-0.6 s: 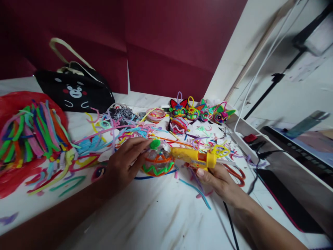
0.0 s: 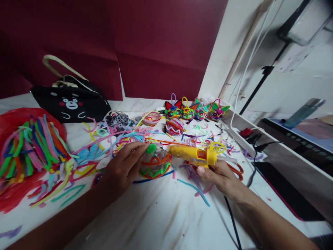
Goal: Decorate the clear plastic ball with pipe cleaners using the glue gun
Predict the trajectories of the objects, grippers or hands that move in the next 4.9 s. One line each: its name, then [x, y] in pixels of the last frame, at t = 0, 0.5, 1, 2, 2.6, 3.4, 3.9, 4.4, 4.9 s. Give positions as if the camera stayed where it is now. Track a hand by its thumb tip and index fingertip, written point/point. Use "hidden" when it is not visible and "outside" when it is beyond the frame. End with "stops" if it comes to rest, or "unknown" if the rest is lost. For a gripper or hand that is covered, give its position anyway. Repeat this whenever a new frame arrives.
yellow glue gun: [196, 156] [198, 159] [197, 159] [198, 158] [195, 161] [173, 188] [174, 191] stops
left hand: [140, 157]/[149, 147] [142, 160]/[155, 147] [142, 162]/[158, 150] [141, 165]/[160, 155] [140, 163]/[151, 153] [137, 162]/[150, 153] [139, 163]/[154, 154] [142, 163]/[153, 150] [141, 167]/[153, 156]
right hand: [197, 169]/[201, 180] [202, 171]/[187, 163] [200, 173]/[191, 171] [202, 170]/[190, 169] [203, 175]/[197, 180] [177, 191]/[188, 194] [153, 158]/[152, 153] stops

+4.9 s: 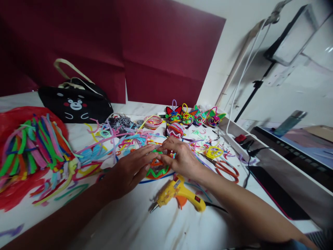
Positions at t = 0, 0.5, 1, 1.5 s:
right hand: [158, 157]/[157, 154] [165, 157]/[157, 155] [165, 164]/[158, 154] [182, 173]/[177, 172]

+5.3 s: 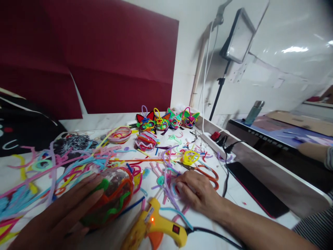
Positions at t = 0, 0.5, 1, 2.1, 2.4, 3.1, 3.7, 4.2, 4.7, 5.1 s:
decorated clear plastic ball: hidden [110, 197] [108, 198] [107, 201] [109, 200] [107, 200] [111, 198] [110, 201] [108, 202] [104, 204]
right hand: [181, 185]/[175, 188] [184, 182]/[179, 185] [184, 181]/[179, 184] [181, 181]/[177, 183] [181, 182]/[178, 184] [181, 183]/[178, 185] [182, 179]/[179, 181] [179, 173]/[177, 174] [164, 159]/[166, 154] [169, 156]/[169, 149]

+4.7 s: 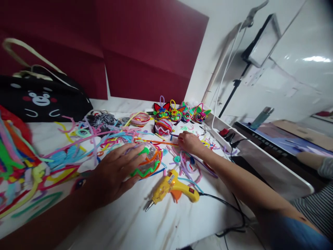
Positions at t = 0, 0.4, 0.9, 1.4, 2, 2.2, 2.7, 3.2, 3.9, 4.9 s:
purple pipe cleaner: [183, 162] [183, 162] [180, 148] [173, 135] [157, 118] [144, 105] [121, 110] [116, 129] [121, 132] [138, 132]
left hand: [135, 171]/[146, 157] [135, 171]/[147, 157] [134, 172]/[146, 158] [138, 176]/[145, 161] [143, 184]/[150, 164] [146, 186]/[151, 164] [153, 192]/[155, 168] [152, 190]/[155, 166] stops
right hand: [178, 143]/[179, 140] [182, 142]/[182, 136] [184, 137]/[184, 138] [184, 133]/[183, 134] [177, 128]/[178, 125] [172, 122]/[176, 116] [159, 126]/[152, 111] [146, 126]/[146, 131] [138, 128]/[133, 138] [150, 130]/[151, 137]

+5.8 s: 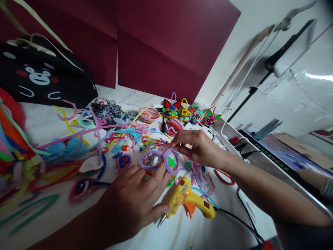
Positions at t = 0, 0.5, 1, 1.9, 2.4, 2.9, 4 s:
purple pipe cleaner: [171, 160] [189, 169] [177, 178] [175, 179] [179, 162] [184, 144] [147, 159]
left hand: [169, 199]/[173, 173] [165, 195]/[172, 172] [160, 191]/[170, 172] [164, 191]/[171, 170] [165, 193]/[171, 171] [166, 195]/[172, 172] [169, 200]/[173, 173]
right hand: [176, 147]/[170, 151] [195, 158]/[188, 162] [183, 169]/[177, 171] [176, 171]/[174, 172] [179, 167]/[178, 167] [192, 155]/[191, 148] [164, 159]/[157, 159]

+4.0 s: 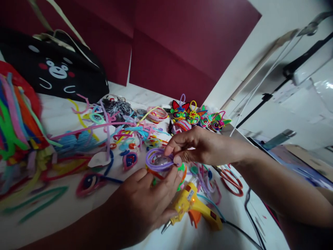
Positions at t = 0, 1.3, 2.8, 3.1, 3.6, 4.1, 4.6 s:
purple pipe cleaner: [158, 160] [158, 160] [159, 153] [164, 149] [162, 154] [158, 156] [157, 159]
right hand: [175, 162]/[167, 161] [174, 162]/[168, 161] [177, 158]/[173, 158] [182, 160]/[178, 157] [181, 168]/[174, 162] [178, 163]/[167, 162] [176, 163]/[166, 163]

